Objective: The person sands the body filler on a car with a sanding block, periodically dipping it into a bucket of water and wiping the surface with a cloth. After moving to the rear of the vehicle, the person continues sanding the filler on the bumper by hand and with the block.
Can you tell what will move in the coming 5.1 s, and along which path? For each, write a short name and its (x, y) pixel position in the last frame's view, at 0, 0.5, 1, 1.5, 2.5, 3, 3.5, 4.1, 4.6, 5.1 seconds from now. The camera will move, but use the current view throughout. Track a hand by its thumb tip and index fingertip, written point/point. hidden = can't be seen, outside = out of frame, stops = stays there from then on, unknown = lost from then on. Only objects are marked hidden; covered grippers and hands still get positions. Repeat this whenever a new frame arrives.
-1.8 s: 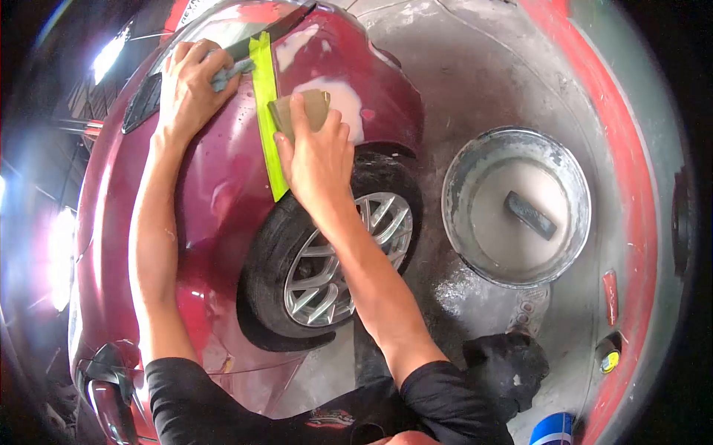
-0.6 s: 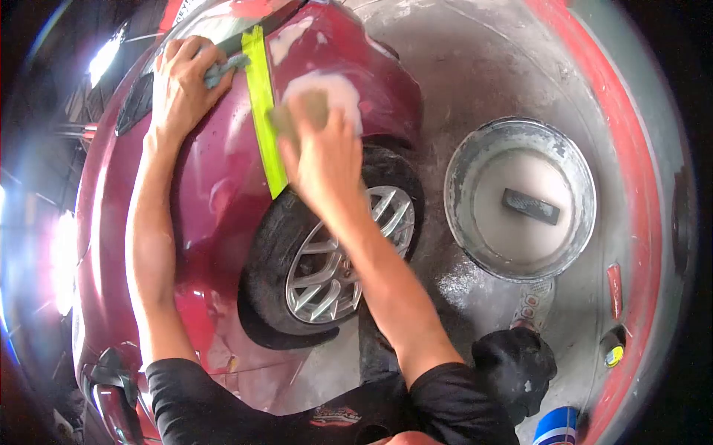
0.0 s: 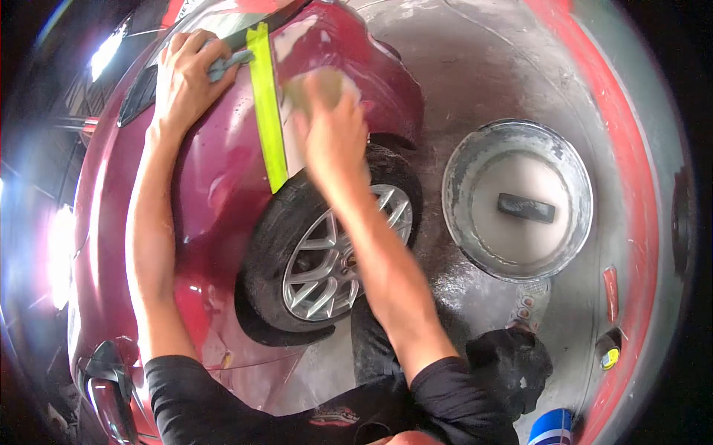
wooden sanding block with sandpaper: (319, 109) (317, 136) (342, 123) (336, 110) (307, 148) (324, 98) (358, 103) (347, 125) (332, 100) (320, 106)
right hand: (296, 122)/(311, 82) (307, 134)/(325, 94) (322, 129)/(340, 93) (312, 112)/(328, 79) (291, 156)/(302, 114) (299, 103)/(315, 68) (330, 107)/(351, 76) (329, 130)/(346, 95) (309, 114)/(326, 78) (296, 124)/(311, 83)

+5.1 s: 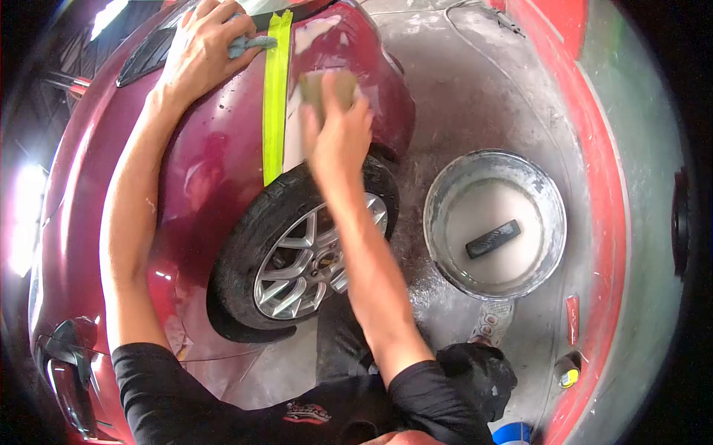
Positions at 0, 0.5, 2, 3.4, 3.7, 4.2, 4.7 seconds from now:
wooden sanding block with sandpaper: (329, 107) (333, 153) (335, 104) (424, 177) (471, 172) (488, 178) (476, 195)
light blue cloth: (247, 46) (246, 45) (250, 46) (271, 64) (336, 75) (337, 137) (379, 244)
left hand: (250, 46)/(246, 33) (250, 43)/(248, 29) (258, 49)/(250, 33) (276, 71)/(280, 39) (356, 110)/(360, 99) (352, 172)/(357, 164) (376, 246)/(377, 235)
right hand: (302, 119)/(325, 82) (318, 150)/(345, 119) (307, 116)/(331, 79) (453, 141)/(450, 135) (514, 136)/(504, 128) (519, 134)/(516, 129) (460, 185)/(471, 152)

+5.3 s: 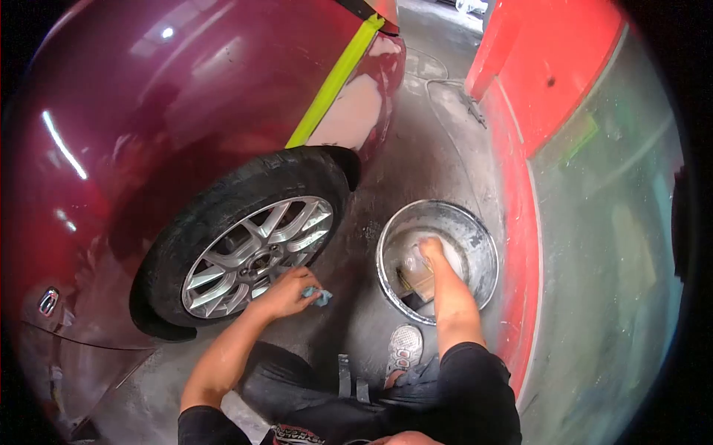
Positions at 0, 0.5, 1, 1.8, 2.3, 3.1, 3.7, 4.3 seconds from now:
light blue cloth: (316, 296) (322, 298) (293, 302) (283, 300) (286, 298) (291, 295) (292, 299) (321, 285)
left hand: (318, 296)/(317, 289) (324, 299)/(324, 292) (295, 304)/(294, 298) (291, 306)/(292, 297) (297, 306)/(293, 282) (300, 299)/(298, 292) (296, 300)/(294, 292) (322, 287)/(319, 281)
right hand: (413, 244)/(420, 244) (432, 158)/(421, 159) (383, 119)/(391, 126) (367, 120)/(381, 132) (322, 114)/(362, 123) (365, 139)/(383, 133) (373, 144)/(382, 142) (369, 221)/(388, 224)

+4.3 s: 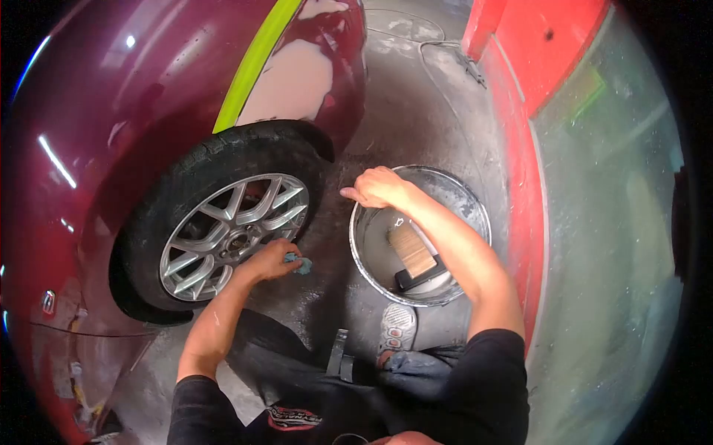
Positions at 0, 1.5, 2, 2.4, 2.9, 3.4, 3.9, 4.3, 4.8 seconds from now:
light blue cloth: (299, 263) (431, 217) (433, 206) (285, 63) (341, 119) (274, 127) (359, 154) (412, 147) (415, 136)
left hand: (300, 265)/(298, 259) (446, 210)/(428, 185) (372, 241)/(376, 224) (331, 257)/(330, 241) (296, 251)/(294, 237) (242, 189)/(260, 174) (348, 143)/(357, 148) (405, 174)/(391, 169) (389, 116)/(393, 118)
right hand: (340, 194)/(364, 195) (425, 210)/(421, 200) (434, 208)/(428, 199) (270, 80)/(291, 44) (338, 114)/(351, 101) (284, 135)/(299, 94) (380, 169)/(388, 148) (384, 153)/(439, 136) (433, 138)/(446, 128)

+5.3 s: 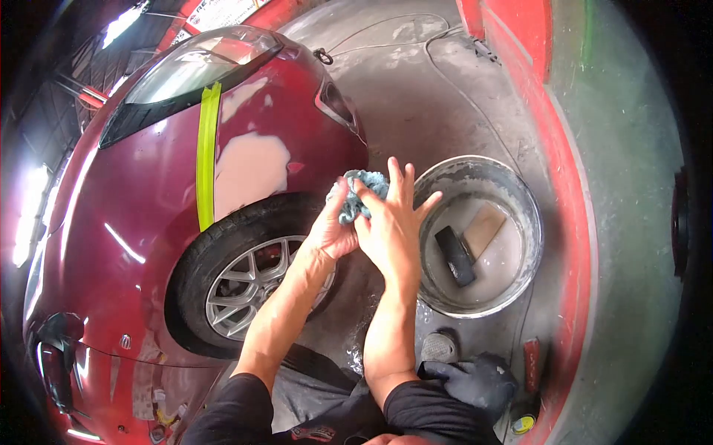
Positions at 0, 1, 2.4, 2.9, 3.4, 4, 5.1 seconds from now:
light blue cloth: (362, 195) (422, 196) (327, 221) (327, 226) (317, 232) (306, 245) (323, 264)
left hand: (334, 180)/(367, 177) (416, 236)/(405, 234) (323, 212)/(324, 206) (330, 215)/(335, 207) (330, 224)/(341, 211) (292, 267)/(287, 253) (297, 253)/(295, 247)
right hand: (360, 214)/(361, 177) (416, 174)/(422, 186) (306, 226)/(312, 230) (308, 225)/(318, 237) (302, 233)/(310, 245) (311, 225)/(316, 221) (362, 251)/(339, 234)

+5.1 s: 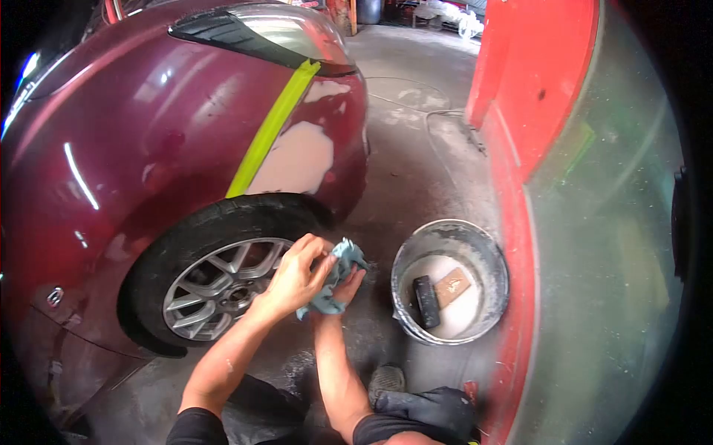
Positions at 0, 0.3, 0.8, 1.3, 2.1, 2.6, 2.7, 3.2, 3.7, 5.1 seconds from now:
light blue cloth: (335, 276) (352, 267) (329, 145) (123, 169) (349, 138) (351, 200) (340, 175) (333, 174) (362, 169) (326, 143)
left hand: (333, 257)/(330, 250) (341, 271)/(341, 244) (258, 359)/(252, 342) (282, 333)/(283, 313) (246, 346)/(241, 334) (250, 346)/(245, 330) (252, 347)/(247, 331) (253, 341)/(249, 330) (258, 340)/(251, 325) (256, 340)/(253, 326)
right hand: (366, 274)/(342, 253) (369, 274)/(350, 247) (291, 132)/(304, 133) (104, 214)/(91, 174) (339, 132)/(351, 115) (336, 184)/(347, 181) (305, 165)/(324, 156) (323, 164)/(324, 150) (359, 145)/(362, 149) (276, 143)/(291, 131)

